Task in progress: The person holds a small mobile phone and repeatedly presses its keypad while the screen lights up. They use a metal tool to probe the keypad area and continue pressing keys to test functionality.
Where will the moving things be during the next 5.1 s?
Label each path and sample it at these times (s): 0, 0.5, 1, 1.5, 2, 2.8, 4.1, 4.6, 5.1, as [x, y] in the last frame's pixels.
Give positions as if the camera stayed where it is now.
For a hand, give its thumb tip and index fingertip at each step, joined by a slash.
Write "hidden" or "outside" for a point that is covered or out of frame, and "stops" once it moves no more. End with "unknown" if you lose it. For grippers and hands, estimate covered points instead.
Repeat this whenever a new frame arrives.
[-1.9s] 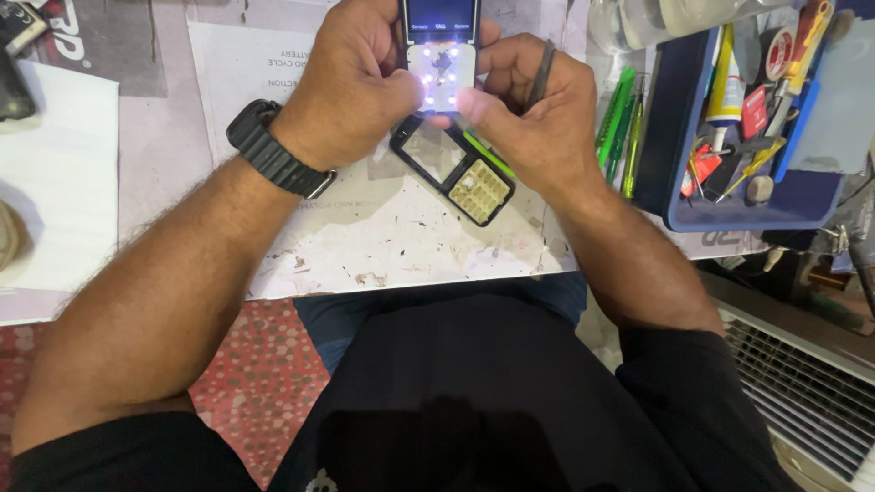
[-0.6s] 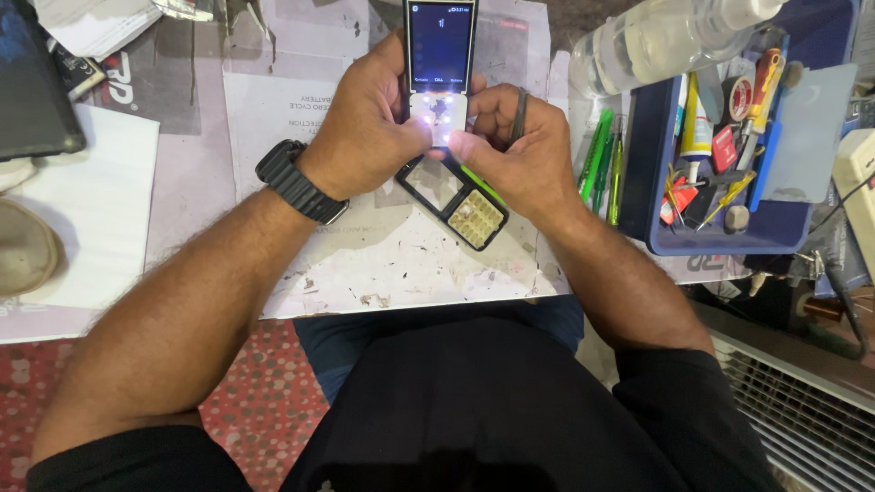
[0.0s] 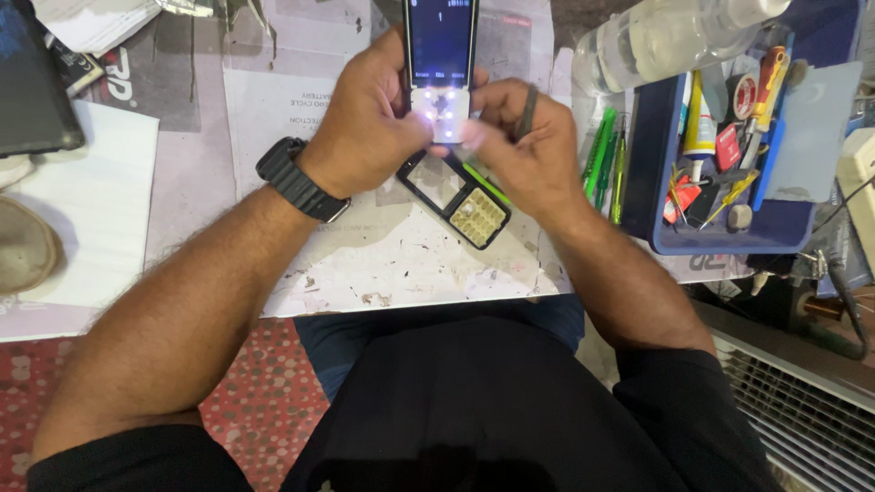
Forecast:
small mobile phone without front cover: [440, 66] [431, 66] [449, 70] [448, 71] [452, 72] [455, 49] [463, 60] [467, 61] [462, 54]
metal tweezers: [528, 112] [487, 107] [516, 121] [546, 135] stops
left hand: [442, 111]/[459, 40] [418, 70]/[454, 50] [406, 52]/[440, 91] [409, 72]/[466, 50] [412, 88]/[460, 77] [424, 98]/[472, 42] [435, 80]/[463, 29] [437, 91]/[460, 43] [442, 96]/[470, 42]
right hand: [468, 124]/[466, 110] [474, 114]/[488, 76] [454, 109]/[441, 84] [448, 121]/[436, 93] [449, 124]/[438, 92] [458, 118]/[444, 91] [464, 119]/[449, 89] stops

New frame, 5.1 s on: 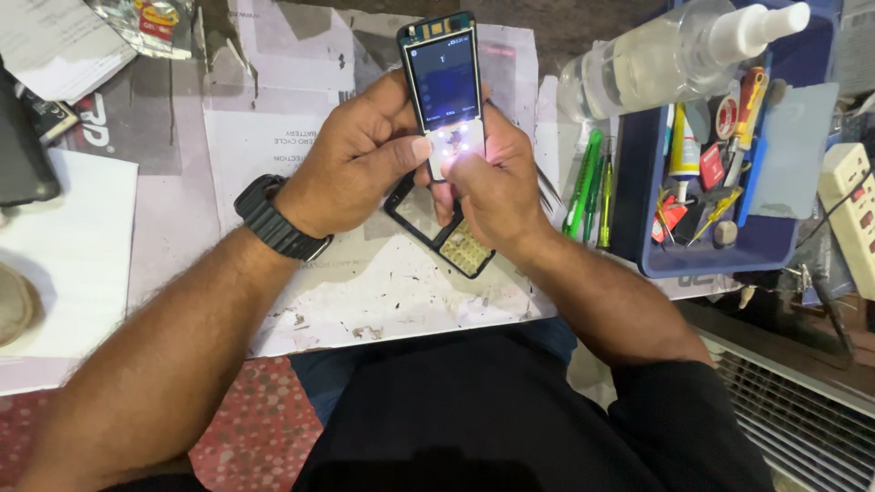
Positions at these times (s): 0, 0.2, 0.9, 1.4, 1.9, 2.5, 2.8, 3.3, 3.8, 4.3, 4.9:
left hand: [428, 141]/[455, 85] [428, 143]/[457, 86] [433, 136]/[452, 79] [415, 129]/[442, 96] [413, 125]/[443, 90] [422, 135]/[444, 78] [423, 135]/[446, 75] [424, 139]/[441, 67] [422, 137]/[441, 85] [423, 137]/[441, 84] [422, 133]/[438, 100]
right hand: [454, 163]/[433, 132] [454, 162]/[432, 129] [451, 155]/[430, 121] [449, 161]/[430, 129] [466, 162]/[433, 133] [457, 152]/[436, 134] [457, 158]/[430, 130] [458, 154]/[429, 131] stops

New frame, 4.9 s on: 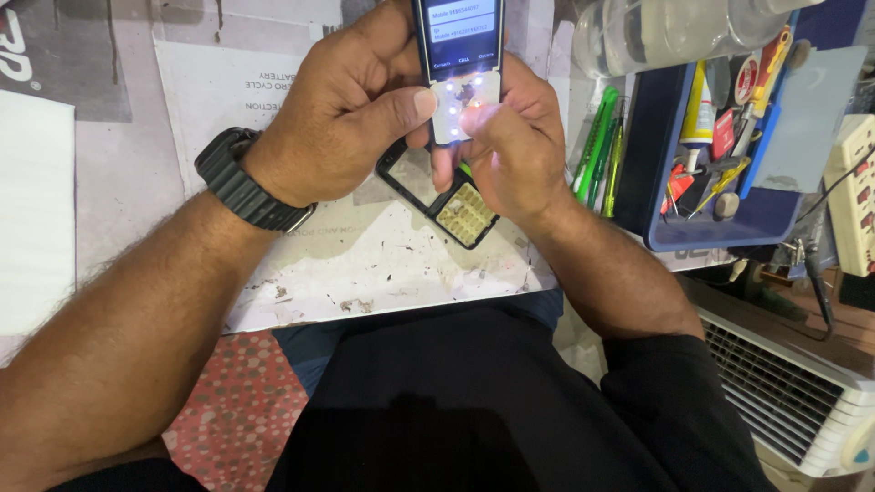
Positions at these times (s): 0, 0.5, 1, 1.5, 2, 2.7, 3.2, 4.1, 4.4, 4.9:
left hand: [433, 91]/[454, 48] [434, 96]/[457, 40] [436, 96]/[464, 6] [438, 102]/[466, 22] [435, 101]/[463, 17] [436, 102]/[463, 15] [436, 105]/[466, 17] [438, 91]/[453, 53] [428, 90]/[460, 38] [427, 92]/[453, 56]
right hand: [473, 113]/[443, 80] [474, 117]/[444, 82] [470, 111]/[441, 81] [472, 113]/[443, 84] [474, 115]/[442, 87] [475, 114]/[444, 85] [476, 114]/[446, 90] [461, 112]/[443, 72] [449, 122]/[439, 79] [462, 108]/[442, 88]

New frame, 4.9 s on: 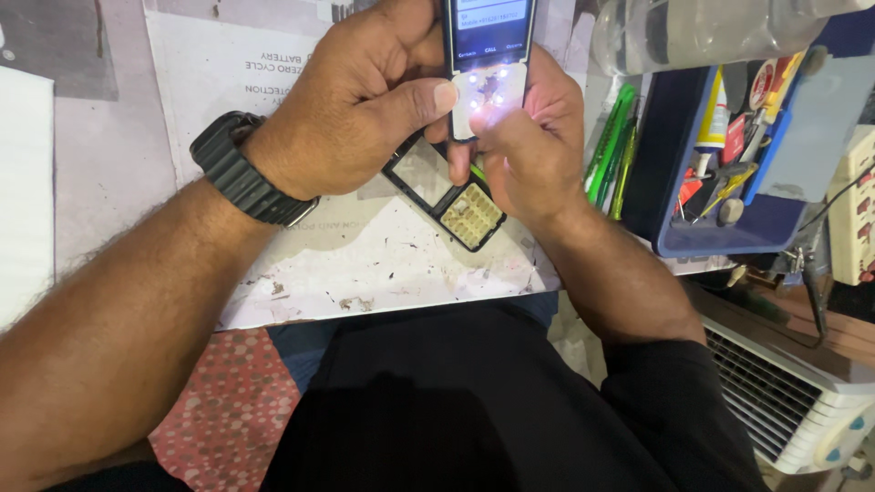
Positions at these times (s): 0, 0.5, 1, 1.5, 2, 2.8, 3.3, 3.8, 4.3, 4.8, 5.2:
left hand: [451, 88]/[482, 50] [448, 86]/[482, 36] [458, 88]/[477, 53] [459, 93]/[485, 22] [454, 100]/[489, 5] [455, 98]/[489, 14] [455, 97]/[489, 7] [455, 95]/[485, 21] [450, 92]/[470, 27] [452, 97]/[477, 17] [459, 91]/[481, 5]
right hand: [484, 105]/[464, 82] [496, 107]/[459, 73] [493, 106]/[461, 70] [495, 101]/[467, 76] [489, 106]/[466, 80] [484, 112]/[464, 82] [487, 108]/[461, 78] [488, 109]/[458, 85] [511, 106]/[458, 74] stops

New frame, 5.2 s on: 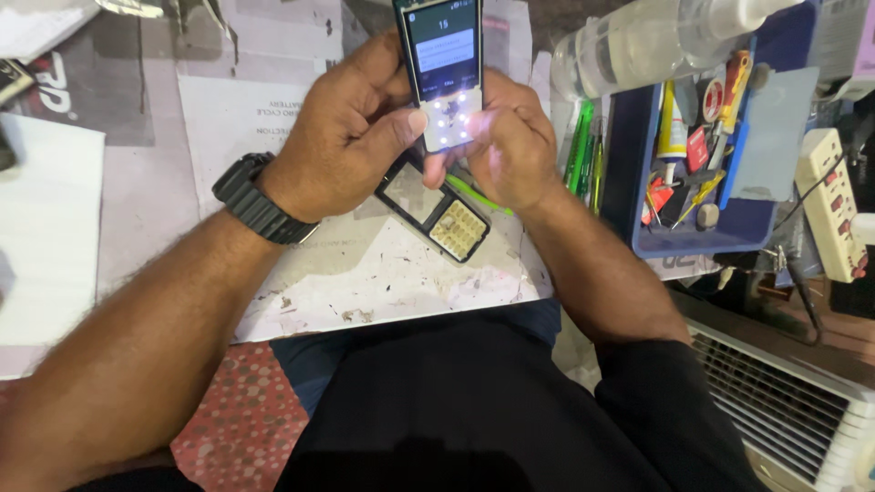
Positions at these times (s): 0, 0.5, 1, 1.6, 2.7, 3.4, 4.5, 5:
left hand: [426, 114]/[438, 45] [419, 114]/[440, 32] [420, 114]/[442, 35] [426, 110]/[442, 52] [422, 104]/[436, 20] [412, 111]/[437, 26] [416, 104]/[425, 65] [420, 101]/[430, 34]

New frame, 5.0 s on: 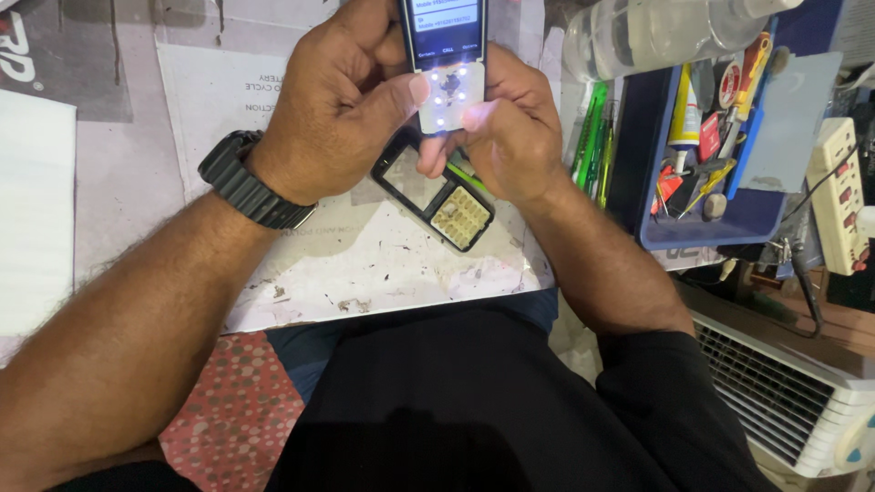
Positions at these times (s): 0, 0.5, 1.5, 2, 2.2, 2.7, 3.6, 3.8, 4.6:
left hand: [427, 81]/[440, 7] [436, 86]/[445, 39] [433, 88]/[453, 6] [431, 94]/[451, 5] [437, 90]/[454, 10] [424, 76]/[437, 31] [421, 81]/[432, 39] [420, 82]/[441, 20] [425, 78]/[437, 37]
right hand: [473, 113]/[435, 82] [449, 119]/[442, 68] [453, 119]/[436, 67] [453, 119]/[435, 68] [453, 119]/[437, 68] [471, 107]/[433, 64] [481, 113]/[434, 77] [480, 106]/[438, 77] [485, 114]/[440, 75]

